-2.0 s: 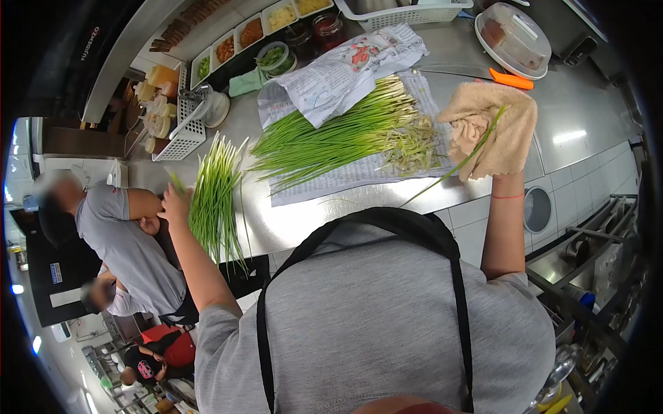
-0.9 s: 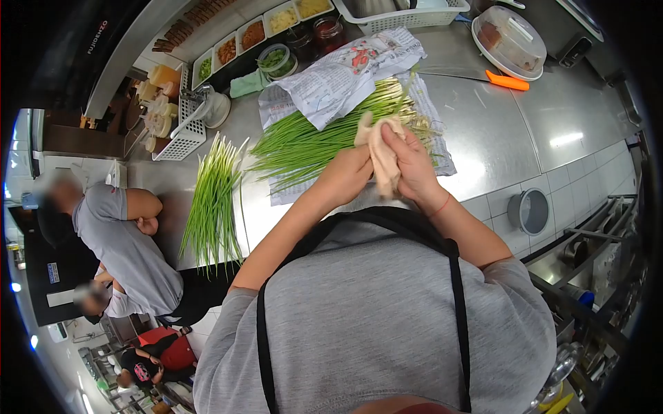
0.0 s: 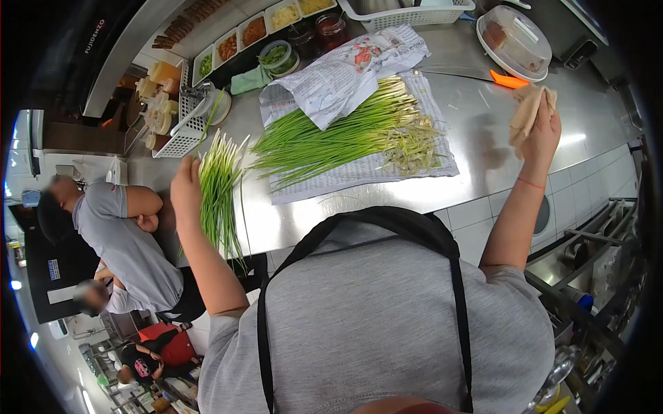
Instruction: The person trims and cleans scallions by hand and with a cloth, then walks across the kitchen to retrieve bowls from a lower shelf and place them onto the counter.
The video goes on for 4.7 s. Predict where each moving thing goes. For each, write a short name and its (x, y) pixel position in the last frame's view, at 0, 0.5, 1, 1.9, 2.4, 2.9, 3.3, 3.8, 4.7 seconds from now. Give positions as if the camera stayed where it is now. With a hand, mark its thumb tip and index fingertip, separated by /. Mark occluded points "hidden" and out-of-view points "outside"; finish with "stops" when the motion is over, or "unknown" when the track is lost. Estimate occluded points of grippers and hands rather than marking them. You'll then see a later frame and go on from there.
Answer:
beige cloth: (529, 115) (511, 136) stops
handful of scallions: hidden hidden (360, 122) (349, 131) (363, 136) (345, 135) (353, 133) (362, 141) (305, 123)
left hand: (201, 165)/(198, 160) (331, 137)/(331, 126) (364, 126)/(362, 124) (350, 134)/(350, 138) (362, 140)/(359, 138) (346, 139)/(343, 139) (350, 132)/(355, 141) (361, 134)/(367, 144) (318, 120)/(319, 123)
right hand: (542, 95)/(533, 87) (408, 115)/(407, 110) (393, 122)/(393, 116) (414, 110)/(417, 107) (389, 139)/(391, 129) (447, 104)/(448, 102) (404, 123)/(413, 115) (381, 132)/(379, 120) (388, 148)/(388, 139)

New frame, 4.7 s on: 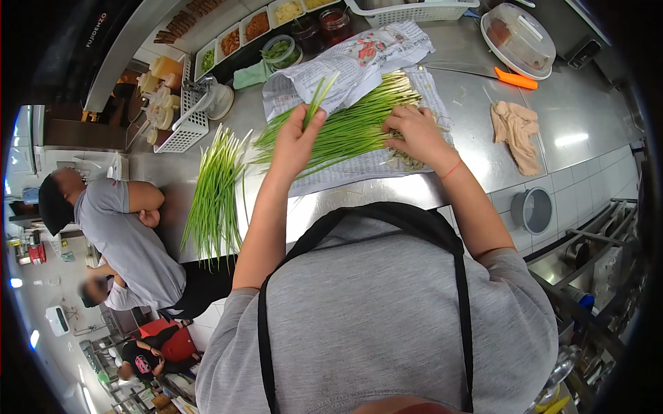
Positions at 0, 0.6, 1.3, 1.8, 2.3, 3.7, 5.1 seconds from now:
handful of scallions: (309, 116) (340, 126) (336, 120) (344, 123) (287, 104) (360, 135) (374, 134)
left hand: (322, 113)/(322, 117) (349, 137)/(342, 134) (361, 127)/(354, 118) (367, 130)/(359, 132) (305, 100)/(304, 108) (372, 135)/(363, 139) (382, 138)/(368, 140)
right hand: (392, 143)/(392, 134) (406, 140)/(405, 121) (397, 102)/(394, 100) (379, 123)/(378, 120) (424, 114)/(422, 115) (406, 137)/(406, 132) (396, 127)/(398, 125)

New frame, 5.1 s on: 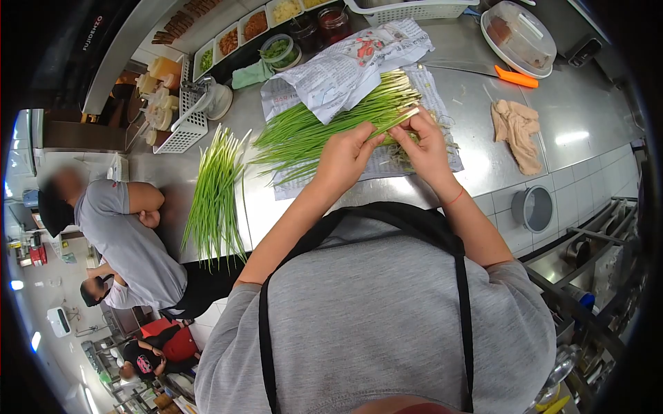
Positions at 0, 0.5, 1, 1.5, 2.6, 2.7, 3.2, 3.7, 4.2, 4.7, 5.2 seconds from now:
handful of scallions: (373, 135) (344, 131) (348, 133) (294, 125) (344, 121) (331, 122) (335, 122) (337, 131) stops
left hand: (381, 139)/(368, 141) (357, 131)/(355, 142) (362, 134)/(368, 138) (311, 121)/(312, 122) (349, 126)/(344, 127) (338, 126)/(333, 128) (347, 127)/(335, 123) (356, 136)/(348, 130) (358, 140)/(355, 141) (361, 141)/(361, 144) (354, 133)/(357, 141)
right hand: (396, 127)/(397, 125) (425, 121)/(429, 117) (384, 132)/(394, 129) (407, 120)/(406, 116) (395, 97)/(396, 96) (423, 84)/(424, 83) (392, 119)/(391, 114) (397, 125)/(402, 121) (404, 123)/(405, 119) (399, 133)/(401, 126) (410, 120)/(415, 106)

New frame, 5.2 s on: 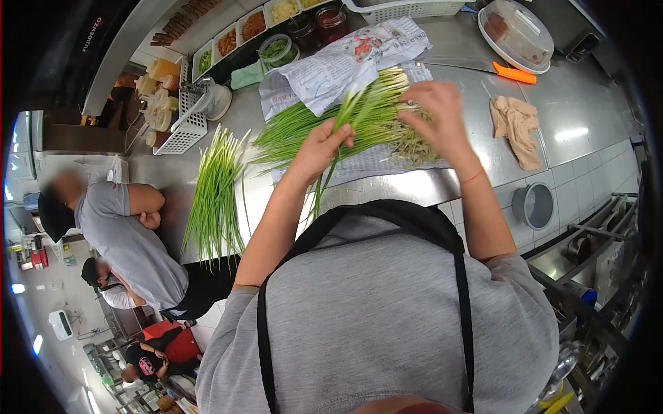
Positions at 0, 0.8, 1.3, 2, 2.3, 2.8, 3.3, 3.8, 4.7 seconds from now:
beige cloth: (516, 127) (516, 95) (391, 145) (378, 154) (426, 102) (372, 150) (433, 96) (379, 148) (375, 154)
handful of scallions: (337, 129) (350, 130) (356, 133) (365, 140) (355, 151) (363, 145) (333, 145) (346, 131) (342, 134)
left hand: (352, 130)/(356, 138) (358, 122)/(371, 115) (367, 139)/(371, 133) (364, 145)/(372, 133) (357, 159)/(361, 164) (367, 155)/(369, 136) (334, 138)/(353, 149) (350, 137)/(349, 142) (340, 137)/(349, 145)
right hand: (407, 116)/(413, 101) (542, 111)/(505, 78) (393, 127)/(382, 114) (375, 138)/(361, 132) (439, 87)/(415, 76) (368, 136)/(358, 124) (449, 80)/(417, 68) (371, 131)/(359, 116) (368, 130)/(351, 128)

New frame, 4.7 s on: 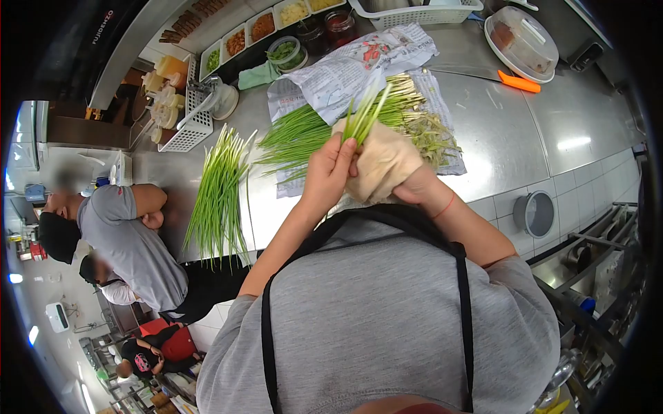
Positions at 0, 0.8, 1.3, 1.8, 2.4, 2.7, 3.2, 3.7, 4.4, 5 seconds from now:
beige cloth: (383, 160) (406, 136) (391, 150) (392, 142) (379, 158) (413, 116) (368, 157) (368, 162) (402, 178) (520, 147)
handful of scallions: (352, 140) (329, 139) (359, 140) (352, 144) (363, 147) (355, 150) (335, 129) (336, 141) (306, 146) (138, 192)
left hand: (350, 142)/(358, 150) (330, 137)/(343, 147) (357, 145)/(365, 156) (349, 146)/(360, 157) (352, 148)/(353, 160) (350, 150)/(350, 164) (329, 129)/(342, 127) (336, 118)/(362, 97) (251, 104)/(293, 79) (127, 164)/(136, 155)
right hand: (378, 137)/(361, 134) (420, 108)/(394, 103) (391, 127)/(368, 128) (389, 124)/(366, 119) (368, 136)/(352, 131) (419, 85)/(392, 83) (344, 142)/(332, 134) (346, 169)/(332, 142) (386, 189)/(371, 159) (503, 151)/(503, 127)

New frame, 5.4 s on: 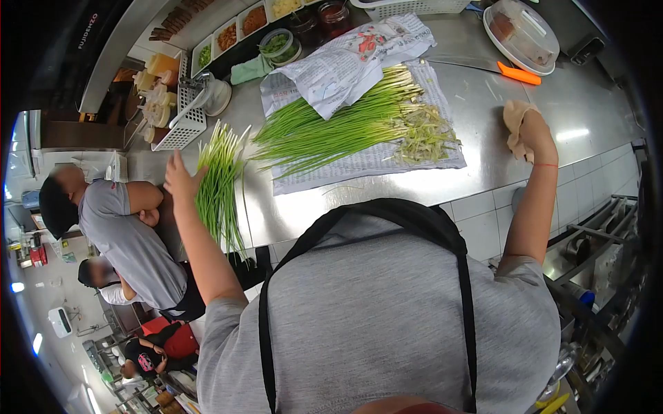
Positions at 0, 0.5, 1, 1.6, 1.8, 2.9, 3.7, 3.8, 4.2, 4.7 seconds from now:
single scallion: hidden hidden (347, 129) (356, 129) (359, 129) (353, 135) (349, 131) (351, 130) (355, 132) (363, 133)
left hand: (201, 165)/(181, 153) (366, 148)/(360, 137) (347, 134)/(343, 131) (366, 135)/(363, 127) (362, 134)/(361, 134) (353, 130)/(354, 138) (348, 132)/(349, 137) (350, 133)/(351, 135) (356, 137)/(352, 134) (364, 139)/(361, 132)
right hand: (514, 111)/(516, 114) (425, 137)/(423, 132) (408, 118)/(411, 107) (396, 124)/(394, 119) (398, 121)/(394, 113) (409, 133)/(414, 125) (426, 96)/(429, 94) (423, 103)/(427, 101) (405, 106)/(410, 101) (377, 131)/(380, 128)

